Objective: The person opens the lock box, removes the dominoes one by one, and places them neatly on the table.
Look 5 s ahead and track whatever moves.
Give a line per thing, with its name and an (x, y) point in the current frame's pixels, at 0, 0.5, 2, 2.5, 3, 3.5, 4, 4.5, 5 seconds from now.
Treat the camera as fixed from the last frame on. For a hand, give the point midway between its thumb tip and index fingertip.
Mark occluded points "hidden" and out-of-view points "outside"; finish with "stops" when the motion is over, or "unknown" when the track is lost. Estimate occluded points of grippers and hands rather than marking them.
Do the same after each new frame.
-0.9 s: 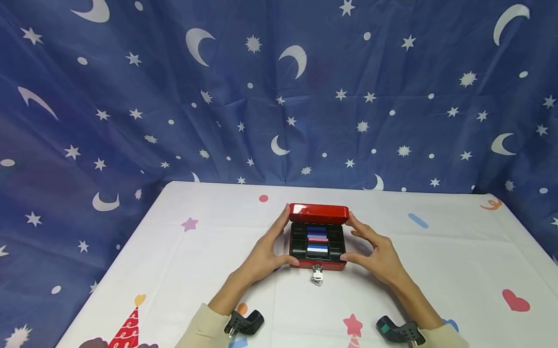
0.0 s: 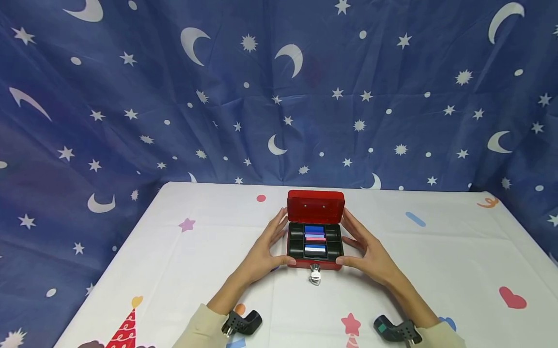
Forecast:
right hand: (338, 234) (336, 235) (316, 228) (317, 229) (315, 229) (315, 230) (314, 233) (315, 232) (317, 228)

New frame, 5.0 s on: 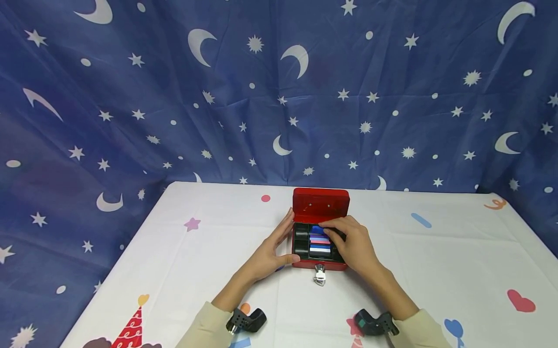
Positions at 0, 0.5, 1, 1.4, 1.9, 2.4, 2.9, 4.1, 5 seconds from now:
dark blue domino: (320, 230) (337, 221) (358, 223) (363, 230) stops
right hand: (322, 229) (339, 220) (361, 222) (364, 229) (364, 231) (363, 231) (364, 231) (365, 224) (344, 227)

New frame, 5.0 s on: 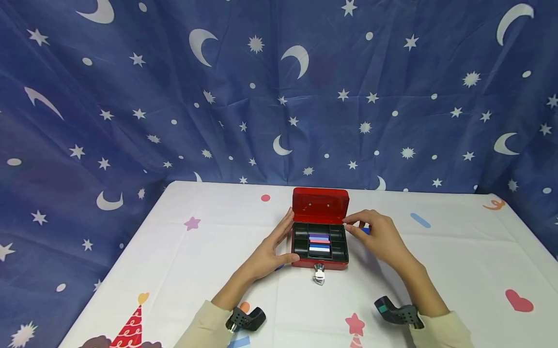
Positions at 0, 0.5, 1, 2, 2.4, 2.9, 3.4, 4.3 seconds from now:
purple domino: (319, 235) (319, 235) (318, 234) (318, 234) (323, 232) (346, 225) (363, 220) (386, 226)
right hand: (344, 227) (323, 236) (318, 237) (318, 237) (325, 231) (348, 224) (365, 219) (388, 224)

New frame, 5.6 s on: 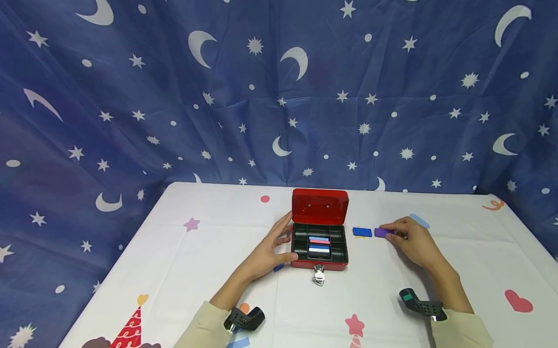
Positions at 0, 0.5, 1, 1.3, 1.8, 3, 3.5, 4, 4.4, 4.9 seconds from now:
right hand: (384, 232) (384, 232) (384, 231) (385, 229) (383, 220) (363, 214) (349, 220) (332, 229) (323, 236) (317, 241)

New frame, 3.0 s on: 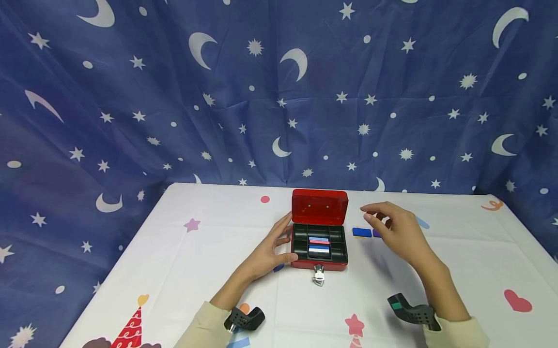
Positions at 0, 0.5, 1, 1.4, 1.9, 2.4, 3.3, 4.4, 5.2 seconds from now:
light blue domino: (318, 239) (318, 239) (318, 239) (318, 239) (318, 239) (318, 238) (318, 239) (317, 236) (329, 229)
right hand: (362, 214) (348, 220) (332, 230) (323, 236) (317, 241) (318, 240) (319, 241) (319, 238) (332, 228)

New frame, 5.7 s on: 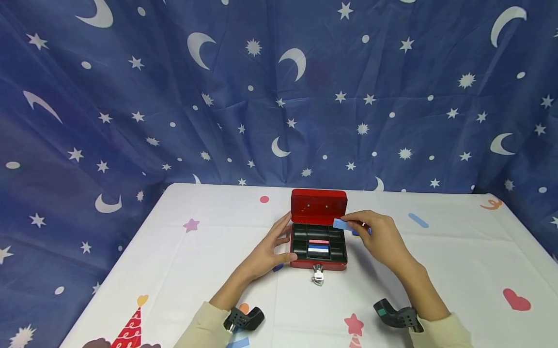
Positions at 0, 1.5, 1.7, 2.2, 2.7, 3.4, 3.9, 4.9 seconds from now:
light blue domino: (343, 224) (362, 243) (362, 243) (361, 242) (364, 242) stops
right hand: (345, 223) (364, 242) (364, 241) (363, 245) (366, 245) (369, 245) (369, 245) (321, 241)

